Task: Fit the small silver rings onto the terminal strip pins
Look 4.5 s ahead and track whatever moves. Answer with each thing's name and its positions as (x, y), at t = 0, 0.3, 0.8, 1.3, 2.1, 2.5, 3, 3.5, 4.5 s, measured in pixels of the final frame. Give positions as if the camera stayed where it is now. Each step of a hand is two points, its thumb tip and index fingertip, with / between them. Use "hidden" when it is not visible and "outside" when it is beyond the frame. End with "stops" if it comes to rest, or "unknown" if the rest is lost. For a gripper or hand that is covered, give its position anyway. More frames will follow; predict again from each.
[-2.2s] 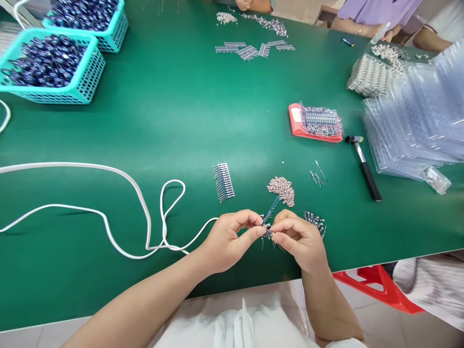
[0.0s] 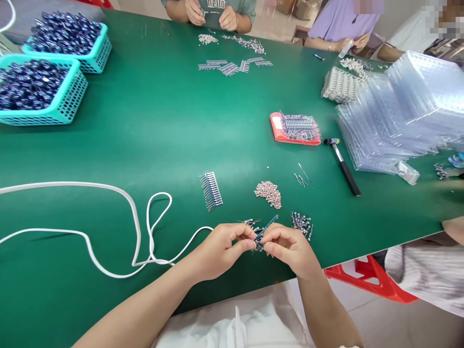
narrow blue terminal strip: (268, 227) (271, 232) (250, 207) (252, 207) (253, 207) (253, 207) (253, 208) (253, 208) (249, 220)
small silver ring: hidden hidden hidden hidden hidden hidden hidden (270, 206) (265, 219)
left hand: (254, 240)/(256, 248) (254, 245)/(255, 252) (244, 222)/(242, 228) (246, 222)/(244, 228) (246, 221)/(244, 228) (247, 220)/(244, 228) (246, 221)/(244, 228) (246, 223)/(244, 229) (252, 237)/(251, 238)
right hand: (266, 246)/(263, 245) (266, 244)/(264, 248) (268, 230)/(265, 233) (275, 212)/(270, 210) (276, 213)/(271, 211) (276, 215)/(271, 213) (275, 215)/(269, 212) (273, 210)/(270, 212) (268, 225)/(266, 220)

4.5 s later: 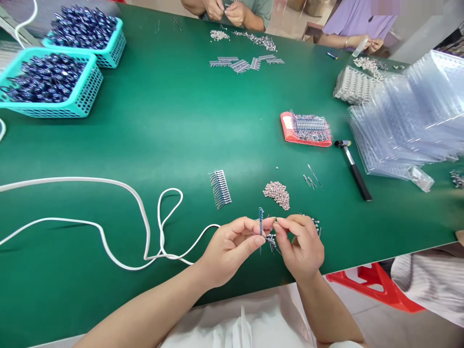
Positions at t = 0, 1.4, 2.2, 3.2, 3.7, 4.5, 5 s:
narrow blue terminal strip: (261, 220) (259, 206) (266, 211) (271, 217) (272, 218) (269, 214) (272, 211)
small silver ring: (276, 220) (269, 224) (267, 229) (266, 238) (266, 238) (267, 239) (269, 235)
left hand: (265, 238)/(263, 239) (261, 223)/(258, 226) (260, 227)/(259, 231) (263, 235)/(262, 242) (264, 235)/(263, 241) (264, 234)/(263, 238) (267, 239)/(264, 234)
right hand: (279, 227)/(277, 222) (273, 230)/(270, 227) (270, 233)/(268, 232) (269, 244)/(267, 240) (268, 242)/(267, 239) (269, 241)/(267, 239) (273, 239)/(270, 239)

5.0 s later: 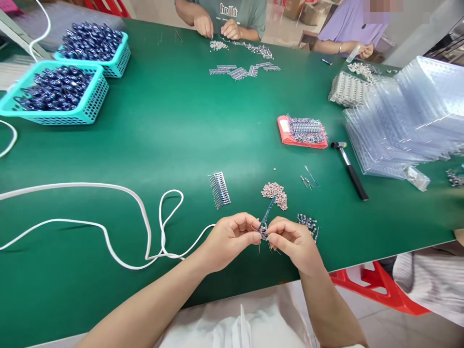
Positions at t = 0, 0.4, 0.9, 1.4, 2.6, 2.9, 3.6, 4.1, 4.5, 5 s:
narrow blue terminal strip: (268, 210) (269, 213) (261, 204) (261, 203) (259, 204) (259, 203) (269, 252) (263, 241) (251, 224) (256, 228)
small silver ring: hidden hidden hidden hidden hidden (279, 210) (266, 223) stops
left hand: (264, 237)/(261, 232) (260, 237)/(259, 228) (256, 226)/(254, 220) (255, 225)/(253, 219) (255, 223)/(253, 218) (256, 224)/(254, 219) (261, 238)/(265, 241) (262, 240)/(262, 240) (262, 235)/(259, 234) (264, 235)/(261, 234)
right hand: (270, 237)/(267, 237) (278, 236)/(274, 239) (287, 215)/(282, 212) (288, 215)/(283, 213) (284, 216)/(281, 216) (283, 214)/(280, 218) (271, 227)/(267, 226) (273, 225)/(272, 223) stops

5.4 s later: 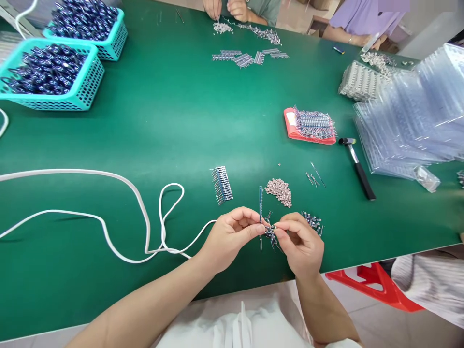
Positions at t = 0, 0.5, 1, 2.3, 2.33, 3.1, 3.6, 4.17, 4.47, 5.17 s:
right hand: (278, 230)/(275, 228) (276, 230)/(273, 228) (276, 229)/(272, 228) (275, 229)/(273, 228) (275, 229)/(273, 228) (275, 229)/(272, 227) (275, 230)/(272, 228) (273, 231)/(271, 230) (273, 230)/(271, 235) (271, 233)/(270, 238)

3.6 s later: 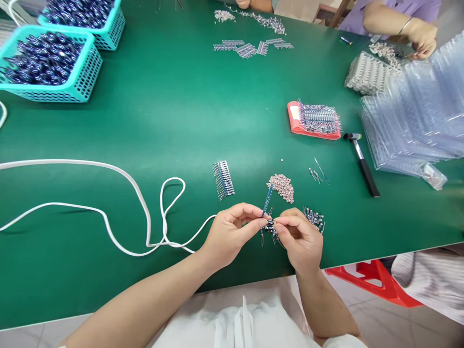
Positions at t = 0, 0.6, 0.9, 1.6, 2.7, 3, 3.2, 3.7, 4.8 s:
narrow blue terminal strip: (268, 200) (269, 200) (267, 198) (264, 202) (270, 202) (269, 200) (272, 204) (276, 208) (278, 214)
small silver ring: (274, 222) (273, 224) (269, 221) (271, 225) (271, 229) (270, 228) (270, 227) (269, 229) (269, 232)
left hand: (268, 221)/(263, 218) (269, 222)/(263, 220) (270, 222)/(262, 219) (274, 227)/(264, 220) (270, 228)/(266, 225) (269, 226)/(265, 223) (267, 225)/(265, 225) (264, 226)/(264, 226) (265, 229)/(266, 232)
right hand: (277, 225)/(275, 223) (275, 226)/(273, 225) (275, 225)/(273, 231) (273, 229)/(272, 233) (275, 234)/(274, 230) (274, 231)/(273, 228) (273, 230)/(272, 228) (271, 232)/(271, 230) (270, 235)/(270, 233)

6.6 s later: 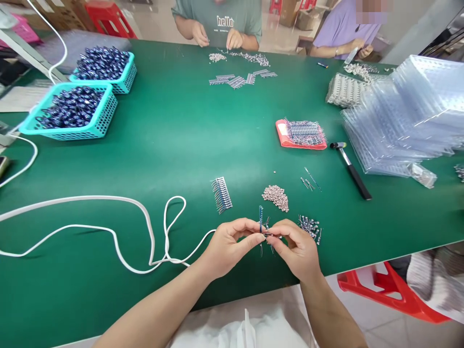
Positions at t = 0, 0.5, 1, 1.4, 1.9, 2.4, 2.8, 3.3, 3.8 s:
narrow blue terminal strip: (261, 220) (251, 210) (256, 211) (300, 190) (315, 176) stops
blue terminal strip with row of pins: (221, 194) (221, 194) (221, 194) (221, 194) (221, 194) (221, 195) (232, 206) stops
left hand: (264, 235)/(265, 233) (258, 227)/(252, 236) (262, 228)/(260, 231) (264, 234)/(267, 224) (236, 207)/(243, 201) (214, 206)/(217, 191) (224, 222)/(233, 209) (219, 208)/(222, 194) (219, 205)/(224, 194)
right hand: (271, 239)/(268, 234) (265, 238)/(261, 238) (269, 238)/(266, 225) (303, 201)/(299, 206) (322, 183)/(316, 182) (249, 214)/(243, 208) (231, 199)/(234, 184) (230, 208)/(232, 187) (233, 206)/(234, 189)

